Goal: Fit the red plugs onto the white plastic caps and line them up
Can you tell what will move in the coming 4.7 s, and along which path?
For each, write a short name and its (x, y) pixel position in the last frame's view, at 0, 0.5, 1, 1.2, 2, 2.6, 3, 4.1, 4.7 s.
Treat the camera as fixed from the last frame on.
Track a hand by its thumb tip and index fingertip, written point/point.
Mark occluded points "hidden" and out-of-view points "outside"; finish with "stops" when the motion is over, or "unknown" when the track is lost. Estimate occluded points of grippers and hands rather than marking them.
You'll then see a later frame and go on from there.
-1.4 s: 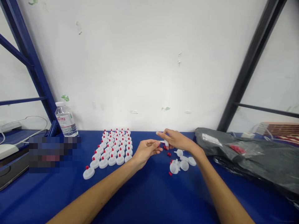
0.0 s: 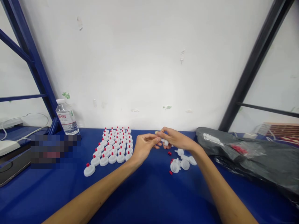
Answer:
white plastic nozzle cap: (165, 142) (163, 138) (116, 166) (104, 174) (103, 169) stops
white plastic nozzle cap: hidden hidden hidden hidden hidden (169, 145) (153, 145) (144, 186) (144, 188)
left hand: (163, 138)/(162, 139) (162, 133)/(160, 132) (119, 161)/(120, 160) (108, 168)/(108, 168) (104, 164)/(105, 154) (144, 167)/(147, 167) (137, 162)/(139, 161) (136, 186)/(138, 186) (137, 189)/(141, 191)
right hand: (156, 132)/(161, 138) (156, 124)/(157, 135) (160, 122)/(157, 130) (158, 124)/(156, 131) (173, 149)/(174, 148) (170, 144)/(170, 144) (154, 139)/(154, 143) (134, 199)/(138, 182) (133, 199)/(138, 185)

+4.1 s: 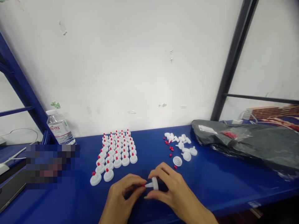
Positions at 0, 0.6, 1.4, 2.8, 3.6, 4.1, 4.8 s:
white plastic nozzle cap: (154, 184) (154, 185) (132, 172) (119, 174) stops
small red plug: (144, 185) (145, 186) hidden (118, 168) stops
small red plug: (175, 167) (175, 167) (175, 167) hidden (168, 161) (170, 162) hidden
left hand: (146, 185)/(148, 185) (148, 187)/(151, 189) (127, 172)/(129, 175) (177, 168)/(177, 168) (172, 162)/(174, 163) (172, 164)/(173, 160) (176, 158)/(178, 161)
right hand: (147, 197)/(147, 180) (146, 198)/(148, 184) (153, 176)/(150, 168) (183, 159)/(181, 159) (180, 162)/(180, 155) unknown

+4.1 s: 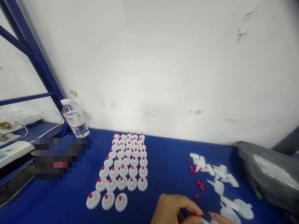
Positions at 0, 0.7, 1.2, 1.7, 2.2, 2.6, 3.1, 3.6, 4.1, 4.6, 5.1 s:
white plastic nozzle cap: outside outside outside outside (135, 201) (132, 199) stops
white plastic nozzle cap: (229, 215) (229, 215) (229, 215) (229, 215) (229, 215) (227, 215) outside outside outside outside outside
small red plug: (198, 216) hidden hidden hidden hidden (131, 193) stops
small red plug: (197, 197) (197, 197) (197, 197) (197, 197) (197, 197) (197, 197) hidden hidden hidden outside outside
left hand: (201, 223)/(203, 213) outside outside outside/(196, 218) (130, 192)/(137, 188) outside/(191, 220) (188, 203)/(190, 203) (189, 209)/(188, 202) outside outside outside

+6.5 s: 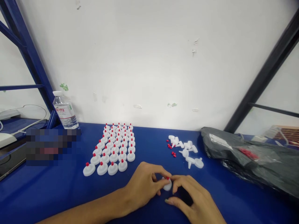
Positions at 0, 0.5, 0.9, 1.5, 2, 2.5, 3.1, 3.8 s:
white plastic nozzle cap: (167, 185) (140, 167) (136, 166) (132, 165) stops
white plastic nozzle cap: (190, 161) (190, 161) (190, 161) (195, 168) (191, 172) (180, 176) (179, 178) (179, 185)
small red plug: (167, 179) (154, 171) (144, 166) (132, 159) stops
small red plug: hidden hidden hidden hidden hidden (168, 175) (170, 175) (174, 180)
left hand: (170, 182)/(172, 179) (138, 161)/(140, 166) (139, 158)/(142, 156) (175, 155)/(175, 155) (161, 172)/(167, 172) (171, 174)/(171, 176) (172, 176)/(172, 177) (176, 181)/(178, 182)
right hand: (169, 198)/(174, 195) (171, 192)/(174, 188) (183, 176)/(182, 174) (194, 172)/(188, 165) (186, 174)/(184, 164) (177, 180)/(176, 170) (177, 182)/(177, 173) (174, 191)/(176, 186)

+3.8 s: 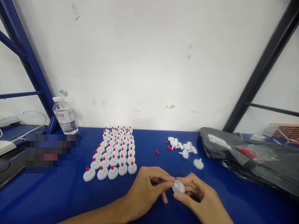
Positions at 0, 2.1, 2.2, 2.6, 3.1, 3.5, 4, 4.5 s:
white plastic nozzle cap: (178, 187) (80, 188) stops
white plastic nozzle cap: (199, 164) (199, 164) (199, 164) (199, 172) (198, 173) (190, 175) (181, 180) (185, 179)
small red plug: (173, 182) (77, 182) stops
right hand: (174, 193)/(176, 188) (193, 169)/(190, 163) (195, 169)/(194, 157) (198, 174)/(197, 167) (197, 176)/(195, 170) (189, 181)/(185, 173) (182, 183)/(181, 175) (184, 181)/(188, 171)

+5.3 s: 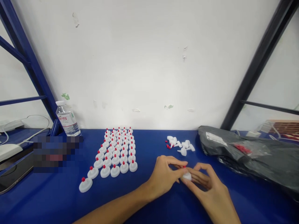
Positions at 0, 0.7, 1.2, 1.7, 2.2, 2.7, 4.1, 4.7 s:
white plastic nozzle cap: (186, 176) (133, 195) (105, 183) (103, 181) stops
white plastic nozzle cap: (183, 151) (183, 151) (183, 151) (183, 151) (184, 155) (172, 169) (175, 173) (132, 185)
small red plug: (184, 167) hidden hidden hidden (102, 177) stops
small red plug: hidden (164, 159) (164, 159) (164, 159) hidden hidden (173, 165) (150, 168)
left hand: (189, 171)/(189, 164) (130, 192)/(140, 186) (104, 182)/(107, 178) (117, 179)/(121, 173) (164, 165)/(168, 160) (160, 157)/(166, 160) (174, 165)/(175, 165) (129, 179)/(136, 177)
right hand: (185, 176)/(194, 172) (194, 175)/(195, 164) (192, 174)/(190, 167) (186, 164)/(180, 152) (184, 158)/(180, 153) (170, 169)/(170, 165) (175, 177)/(173, 168) (185, 171)/(179, 164)

